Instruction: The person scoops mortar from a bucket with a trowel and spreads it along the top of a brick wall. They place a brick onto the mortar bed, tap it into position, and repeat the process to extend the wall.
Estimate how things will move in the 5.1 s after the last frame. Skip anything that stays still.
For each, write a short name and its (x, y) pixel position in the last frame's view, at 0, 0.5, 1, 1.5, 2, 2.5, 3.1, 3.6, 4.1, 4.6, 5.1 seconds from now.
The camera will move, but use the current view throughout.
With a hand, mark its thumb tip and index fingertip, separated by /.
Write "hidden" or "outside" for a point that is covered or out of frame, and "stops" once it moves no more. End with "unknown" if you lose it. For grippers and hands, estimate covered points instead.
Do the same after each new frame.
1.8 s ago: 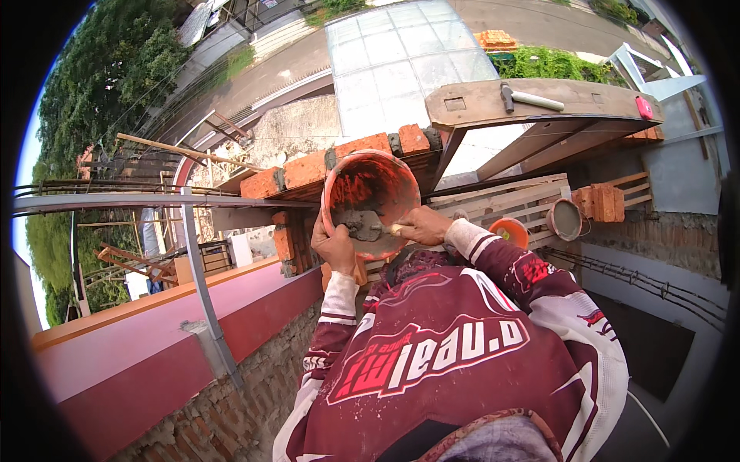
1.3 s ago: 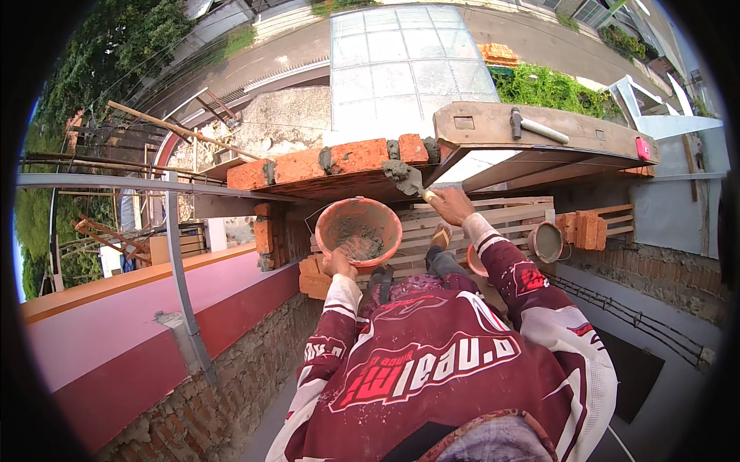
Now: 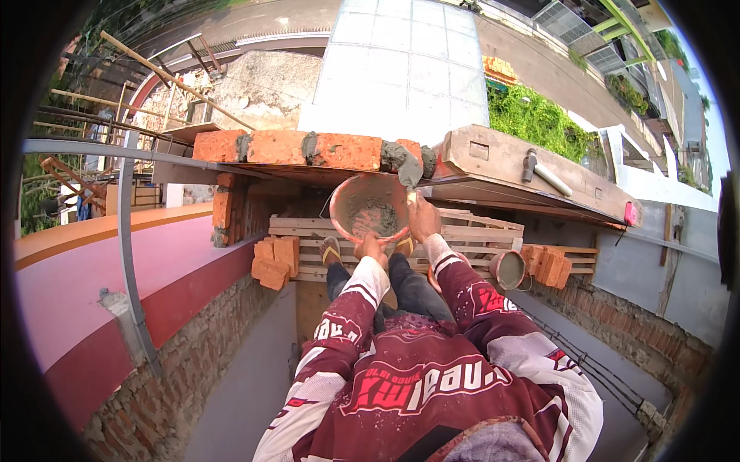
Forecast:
steel trowel with wooden handle: (410, 182) (417, 187) (402, 177) (399, 180) (395, 175) (402, 178) (412, 231) (418, 210) (404, 213) (415, 196) (371, 247)
mortar-stained orange bucket: (371, 209) (371, 210) (370, 211) (368, 207) (366, 207) (367, 209) (345, 230) (318, 255) (322, 254) (328, 248) (323, 243)
left hand: (374, 233)/(370, 235) (371, 233)/(367, 234) (370, 233)/(366, 234) (370, 227)/(365, 231) (370, 226)/(365, 228) (368, 228)/(364, 230) (336, 255)/(335, 254) (311, 280)/(311, 279) (314, 281)/(314, 280) (321, 275)/(317, 275) (310, 264)/(304, 264)
right hand: (410, 202)/(416, 193) (428, 197)/(419, 203) (410, 194)/(410, 198) (403, 196)/(407, 190) (401, 194)/(405, 189) (408, 194)/(409, 195) (416, 249)/(415, 253) (420, 219)/(415, 231) (407, 227)/(409, 231) (420, 204)/(420, 200) (391, 262)/(392, 247)

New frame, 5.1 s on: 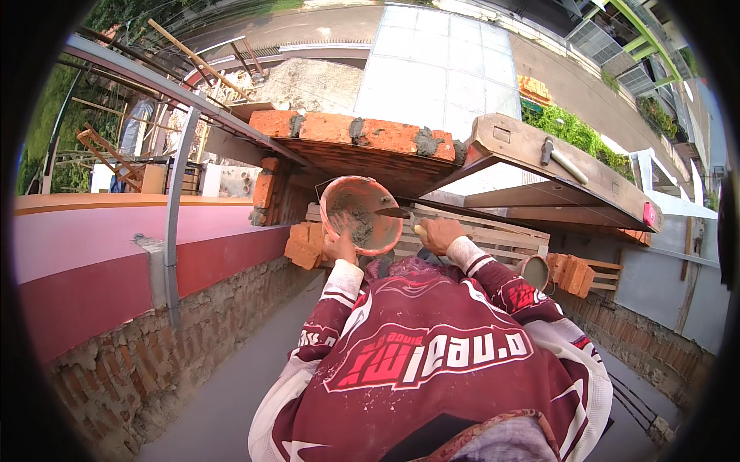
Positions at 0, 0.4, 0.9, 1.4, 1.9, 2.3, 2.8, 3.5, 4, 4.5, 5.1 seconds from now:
steel trowel with wooden handle: (405, 218) (370, 208) (390, 190) (417, 175) (373, 209) (421, 197) (462, 178) (390, 196) (390, 211) (401, 179) (413, 168)
mortar-stained orange bucket: (361, 215) (349, 198) (368, 180) (379, 169) (383, 179) (358, 200) (335, 227) (372, 193) (386, 189) (385, 176) (392, 174)
left hand: (346, 232)/(340, 233) (326, 217)/(316, 197) (346, 201)/(340, 207) (341, 187)/(336, 192) (349, 190)/(350, 186) (327, 213)/(321, 215) (309, 242)/(302, 245) (347, 200)/(346, 175) (360, 198)/(363, 181) (340, 184)/(342, 158) (351, 177)/(352, 149)
right hand: (422, 233)/(423, 221) (382, 217)/(380, 202) (393, 215)/(395, 196) (425, 206)/(429, 184) (388, 225)/(385, 227) (437, 216)/(427, 212) (463, 189)/(457, 190) (412, 214)/(408, 202) (401, 226)/(405, 222) (418, 207)/(412, 189) (425, 205)/(422, 189)

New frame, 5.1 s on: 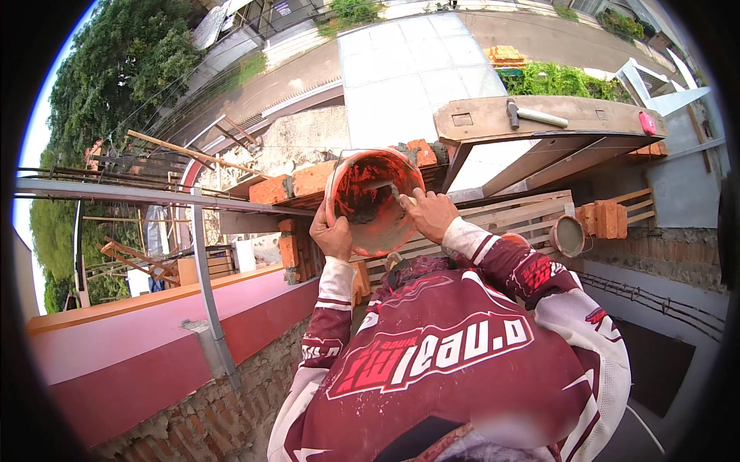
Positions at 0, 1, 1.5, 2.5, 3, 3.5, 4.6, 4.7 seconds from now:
steel trowel with wooden handle: (391, 188) (373, 230) (395, 194) (377, 236) (397, 187) (387, 227) (392, 231) (389, 233)
left hand: (339, 218)/(331, 193) (339, 236)/(335, 244) (338, 224)/(336, 213) (355, 223)/(352, 231) (348, 217)/(346, 211) (350, 227)/(346, 235) (350, 234)/(343, 244) (350, 234)/(344, 244)
right hand: (414, 217)/(407, 203) (400, 241)/(389, 239) (429, 218)/(413, 200) (388, 248)/(385, 247) (432, 212)/(421, 198) (407, 232)/(402, 234) (407, 236)/(407, 234) (407, 239)/(404, 234)

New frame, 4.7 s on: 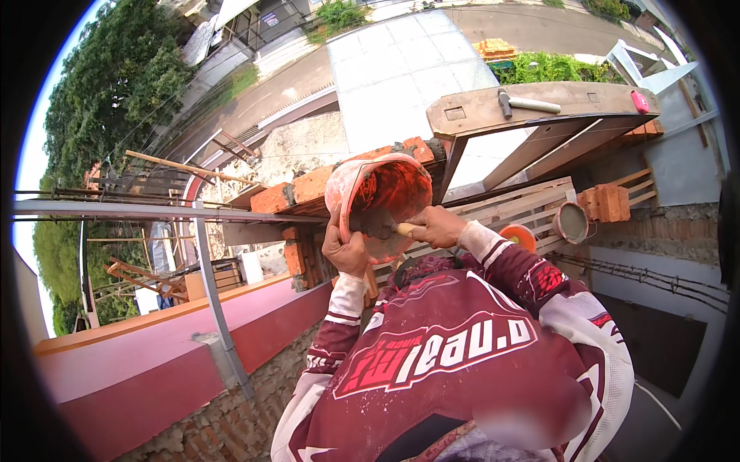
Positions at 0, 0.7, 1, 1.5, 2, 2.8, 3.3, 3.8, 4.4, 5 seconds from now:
steel trowel with wooden handle: (391, 228) (397, 212) (428, 194) (448, 168) (437, 156) (441, 159) (446, 196) (416, 166) (398, 172) (389, 179)
mortar-stained orange bucket: (379, 206) (394, 196) (377, 226) (357, 258) (354, 269) (353, 268) (356, 247) (326, 272) (324, 273) (326, 265)
left hand: (352, 231)/(346, 241) (364, 216)/(361, 215) (354, 243)/(349, 246) (337, 279)/(334, 281) (336, 291)/(332, 292) (335, 288)/(329, 291) (335, 268)/(330, 271) (304, 293)/(300, 291) (302, 293)/(299, 293) (303, 283)/(299, 283)
right hand: (408, 231)/(406, 228) (426, 229)/(418, 220) (444, 213)/(439, 203) (445, 185)/(453, 177) (431, 182)/(441, 165) (443, 182)/(452, 167) (443, 223)/(453, 212) (410, 186)/(422, 177) (402, 192)/(413, 183) (392, 199)/(398, 202)

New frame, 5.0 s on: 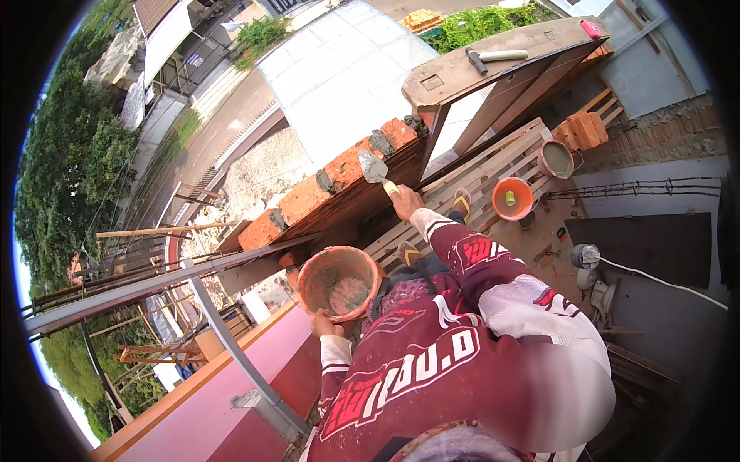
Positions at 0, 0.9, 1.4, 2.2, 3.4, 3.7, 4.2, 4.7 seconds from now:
steel trowel with wooden handle: (379, 174) (549, 298) (539, 348) (556, 241) (574, 145) (565, 139) (520, 154) (449, 196)
mortar-stained orange bucket: (339, 283) (514, 253) (559, 302) (559, 302) hidden hidden hidden hidden
bucket full of grey mortar: (556, 159) (556, 159) (556, 159) (556, 159) (553, 159) (549, 152) (493, 165) (430, 215)
left hand: (326, 310)/(322, 311) (392, 204)/(392, 204) (347, 240)/(345, 241) (371, 244)/(367, 248) (395, 275)/(392, 282) (408, 284)/(406, 288) (459, 283)/(434, 287) (458, 284)/(431, 286)
right hand: (390, 193)/(395, 195) (540, 285)/(539, 292) (525, 333)/(521, 337) (538, 247)/(539, 255) (563, 155)/(566, 157) (557, 148)/(560, 150) (512, 168)/(514, 169) (442, 213)/(446, 212)

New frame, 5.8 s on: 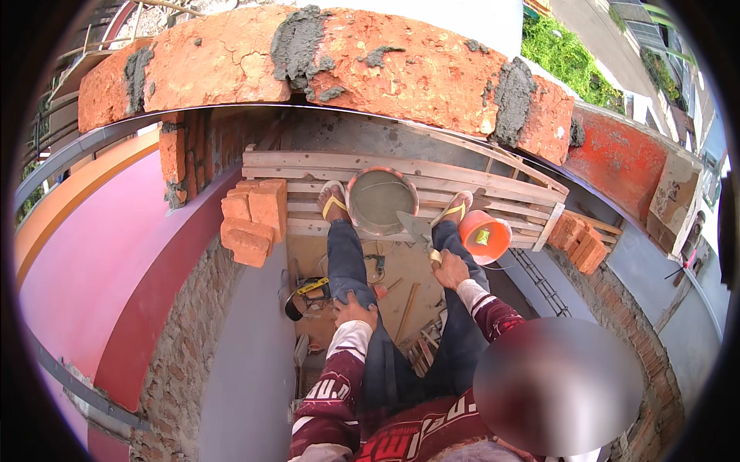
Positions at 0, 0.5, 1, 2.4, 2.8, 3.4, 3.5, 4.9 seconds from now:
steel trowel with wooden handle: (421, 238) (397, 210) (398, 206) (389, 205) (388, 212) (475, 242) (503, 242) (545, 190)
left hand: (370, 309)/(348, 292) (367, 313)/(346, 297) (368, 314)/(346, 299) (364, 313)/(343, 298) (366, 311)/(344, 298) (374, 250)/(371, 238) (411, 212)/(416, 194) (585, 87)/(560, 92)
right hand: (433, 260)/(443, 255) (396, 220)/(405, 218) (401, 218)/(409, 214) (396, 219)/(406, 214) (403, 226)/(411, 219) (485, 282)/(492, 266) (506, 288)/(515, 271) (542, 241)/(518, 241)

